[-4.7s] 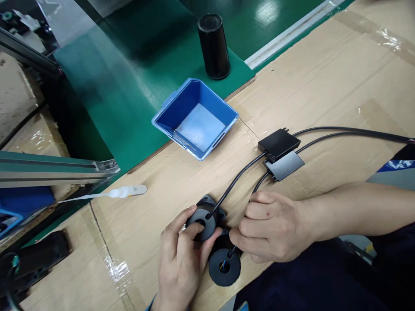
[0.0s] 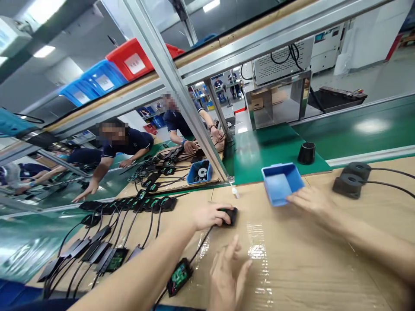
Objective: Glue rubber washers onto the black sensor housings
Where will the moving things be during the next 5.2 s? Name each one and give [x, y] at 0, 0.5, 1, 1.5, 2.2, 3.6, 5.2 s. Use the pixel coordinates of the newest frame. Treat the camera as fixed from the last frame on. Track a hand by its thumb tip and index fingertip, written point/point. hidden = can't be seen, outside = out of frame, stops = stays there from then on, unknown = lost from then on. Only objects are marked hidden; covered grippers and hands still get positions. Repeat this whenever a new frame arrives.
empty blue bin: [283, 183] [238, 213] [159, 180] [179, 171] stops
pair of open sensor housings with cables: [227, 217] [227, 217] [227, 217] [227, 217] [252, 211] [310, 187] [344, 188]
left hand: [246, 232]/[243, 219] [233, 245]/[234, 245] [172, 193]/[165, 194] [189, 169]/[182, 165] [192, 195]/[196, 197] [291, 196]/[265, 169] [339, 208]/[332, 183]
right hand: [295, 201]/[283, 202] [295, 249]/[282, 245] [316, 241]/[308, 242] [296, 240]/[287, 230] [248, 219]/[247, 208] outside outside

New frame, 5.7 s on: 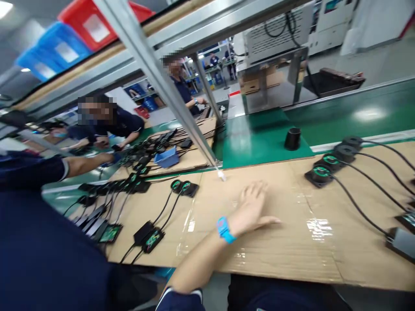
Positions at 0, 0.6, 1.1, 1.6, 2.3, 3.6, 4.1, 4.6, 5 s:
pair of open sensor housings with cables: [184, 187] [184, 187] [181, 190] [189, 193] [216, 198] [295, 170] stops
left hand: [279, 222]/[267, 183] [166, 248]/[154, 229] [173, 210]/[168, 194] unknown

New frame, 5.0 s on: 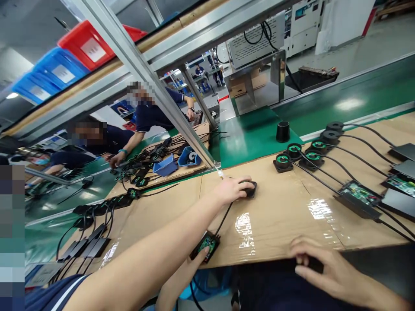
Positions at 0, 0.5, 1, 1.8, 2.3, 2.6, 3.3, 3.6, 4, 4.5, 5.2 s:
open black sensor housing with cable: hidden [238, 182] [238, 187] [249, 208] [250, 211] stops
blue bin of rubber washers: [189, 158] [189, 158] [189, 158] [189, 158] [189, 158] [189, 157] [177, 156] [227, 145] [236, 143] [244, 141] [244, 141]
white glue bottle: [221, 174] [221, 174] [221, 174] [221, 174] [221, 174] [221, 174] [221, 174] [221, 174] [221, 174] [220, 175] [226, 150]
right hand: [296, 267]/[286, 257] outside/[235, 300] [328, 248]/[320, 244] [325, 217]/[322, 195] [315, 216]/[312, 199] [320, 216]/[318, 202] [320, 216]/[318, 205] [321, 216]/[318, 205] [322, 217]/[319, 207] [322, 217]/[318, 208] [323, 213]/[319, 207]

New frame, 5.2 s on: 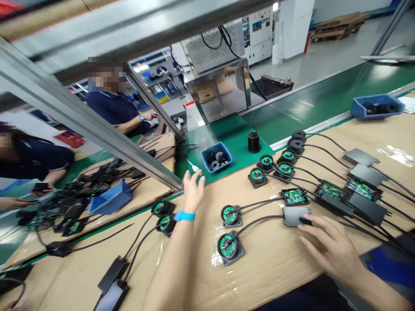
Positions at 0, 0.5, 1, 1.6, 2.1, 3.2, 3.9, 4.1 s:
white glue bottle: [195, 168] [195, 169] [195, 169] [195, 169] [195, 169] [195, 169] [193, 170] [218, 174]
dark rubber washer: hidden hidden hidden hidden hidden [201, 236] [206, 251] [206, 251]
left hand: [206, 177]/[201, 172] [234, 256]/[224, 238] [229, 248]/[228, 237] [232, 226]/[230, 218] [221, 224]/[222, 213] [201, 236]/[203, 227] [214, 257]/[205, 239] [234, 264]/[222, 234]
right hand: [304, 235]/[300, 228] [243, 236]/[238, 224] [239, 220]/[237, 212] [234, 213]/[239, 212] [222, 152]/[213, 155] [198, 196]/[196, 195] [190, 172]/[196, 171] [210, 177]/[215, 176]

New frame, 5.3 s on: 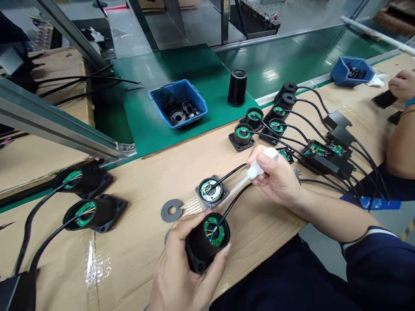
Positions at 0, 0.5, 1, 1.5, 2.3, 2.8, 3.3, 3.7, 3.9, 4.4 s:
open black sensor housing with cable: [209, 238] [209, 241] [212, 243] [213, 244] [213, 245] [212, 245] [210, 245] [216, 237] [230, 234] [229, 233]
open black sensor housing with cable: [211, 191] [211, 191] [211, 191] [211, 191] [211, 191] [211, 191] [211, 191] [211, 191] [211, 191] [204, 200]
white glue bottle: [261, 164] [263, 181] [251, 191] [250, 196] [250, 198] [248, 198] [251, 208] [260, 169] [262, 154] [251, 148]
left hand: [221, 242]/[205, 215] [220, 242]/[208, 224] [221, 242]/[210, 226] [221, 242]/[211, 226] [220, 244]/[213, 228] [222, 246]/[210, 227] [226, 246]/[211, 225] [223, 242]/[206, 214] [234, 247]/[217, 218] [215, 204]/[198, 188]
right hand: [258, 155]/[255, 165] [235, 189]/[257, 193] [227, 220]/[247, 199] [225, 228]/[244, 204] [226, 233]/[245, 207] [224, 230]/[243, 206] [220, 235]/[249, 211] [242, 165]/[258, 173] [253, 135]/[260, 158] [237, 133]/[250, 153]

